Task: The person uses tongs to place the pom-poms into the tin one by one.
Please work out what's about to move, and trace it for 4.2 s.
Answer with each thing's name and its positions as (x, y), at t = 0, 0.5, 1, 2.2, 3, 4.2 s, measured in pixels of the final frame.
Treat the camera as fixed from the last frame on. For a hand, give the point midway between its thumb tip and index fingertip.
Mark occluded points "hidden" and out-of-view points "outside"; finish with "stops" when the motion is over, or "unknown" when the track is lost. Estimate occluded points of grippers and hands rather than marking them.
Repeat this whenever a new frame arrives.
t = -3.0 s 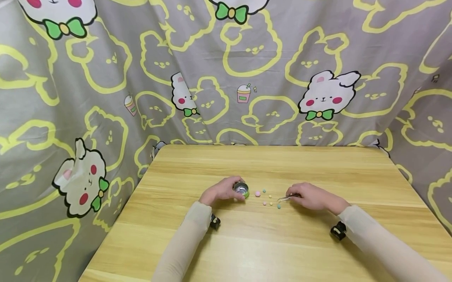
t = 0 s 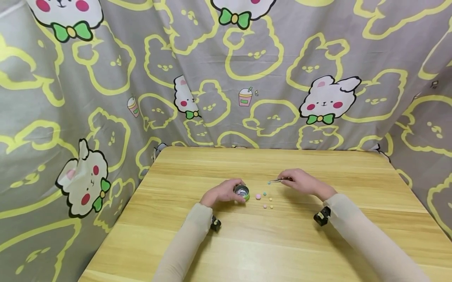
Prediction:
small metal tongs: (278, 181) (270, 179) (260, 179) (251, 186) (253, 184) (273, 185)
teal pom-pom: (269, 183) (261, 182) (251, 183) (242, 190) hidden hidden
right hand: (280, 182) (272, 180) (260, 182) (252, 188) (253, 186) (275, 187)

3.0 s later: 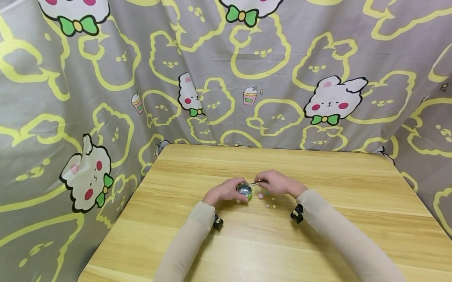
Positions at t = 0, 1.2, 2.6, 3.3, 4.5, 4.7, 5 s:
small metal tongs: (256, 183) (277, 185) (276, 189) (277, 189) (278, 183) stops
teal pom-pom: (268, 194) (268, 194) (268, 194) (268, 193) (269, 187) stops
right hand: (256, 185) (278, 187) (277, 192) (278, 192) (279, 185) stops

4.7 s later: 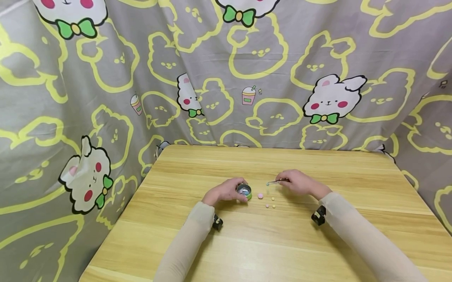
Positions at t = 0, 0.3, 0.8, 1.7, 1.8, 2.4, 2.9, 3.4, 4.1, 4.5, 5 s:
small metal tongs: (276, 182) (276, 180) (271, 179) (263, 180) (261, 180) (258, 182) (256, 183) (255, 184) (254, 184) (257, 185) (271, 184)
teal pom-pom: (268, 185) (266, 183) (263, 181) (253, 184) (253, 185) (249, 187) (248, 188) (246, 189) (245, 190) hidden hidden
right hand: (279, 183) (277, 182) (273, 181) (264, 182) (263, 183) (259, 185) (257, 186) (256, 186) (255, 186) (257, 187) (272, 186)

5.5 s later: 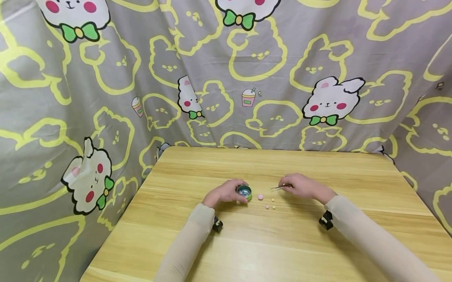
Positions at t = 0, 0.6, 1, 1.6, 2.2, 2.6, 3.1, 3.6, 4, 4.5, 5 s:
small metal tongs: (280, 187) (282, 192) (283, 194) (283, 195) (282, 195) (282, 192) (282, 188) (279, 185) (275, 182) (271, 181) (266, 180)
yellow pom-pom: (273, 200) (273, 200) (273, 200) (273, 200) (273, 199) (274, 196) (273, 192) (269, 187) (266, 185) (262, 184) (257, 183)
right hand: (282, 190) (283, 195) (284, 197) (284, 198) (284, 198) (285, 196) (283, 191) (280, 187) (278, 184) (273, 183) (268, 182)

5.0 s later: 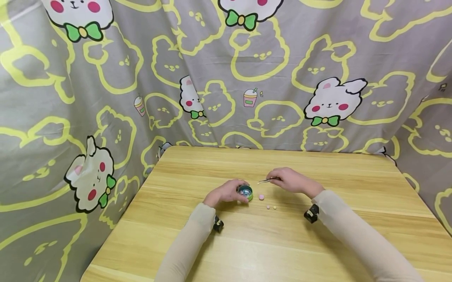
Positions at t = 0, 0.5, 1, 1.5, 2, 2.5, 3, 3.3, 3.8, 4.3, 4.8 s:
small metal tongs: (267, 180) (263, 181) (260, 182) (258, 183) (257, 185) (255, 185) (254, 186) (254, 185) (254, 186) (263, 185) (274, 188)
yellow pom-pom: (258, 183) (254, 184) (250, 186) (249, 187) (248, 189) (247, 190) (246, 190) (246, 190) hidden hidden hidden
right hand: (269, 182) (264, 183) (261, 184) (259, 185) (258, 186) (257, 187) (256, 188) (256, 187) (256, 187) (265, 186) (276, 191)

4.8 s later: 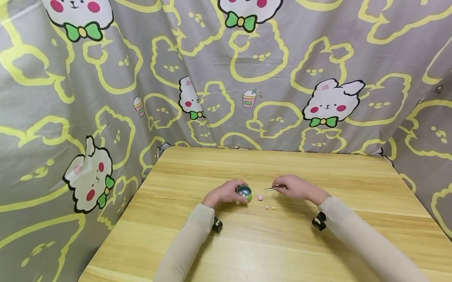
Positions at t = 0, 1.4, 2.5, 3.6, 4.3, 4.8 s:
small metal tongs: (273, 188) (282, 202) (283, 202) (281, 189) (276, 183) (271, 182)
yellow pom-pom: (273, 208) (273, 208) (273, 206) (272, 192) (267, 186) (262, 185)
right hand: (275, 191) (284, 205) (284, 205) (282, 191) (278, 186) (272, 184)

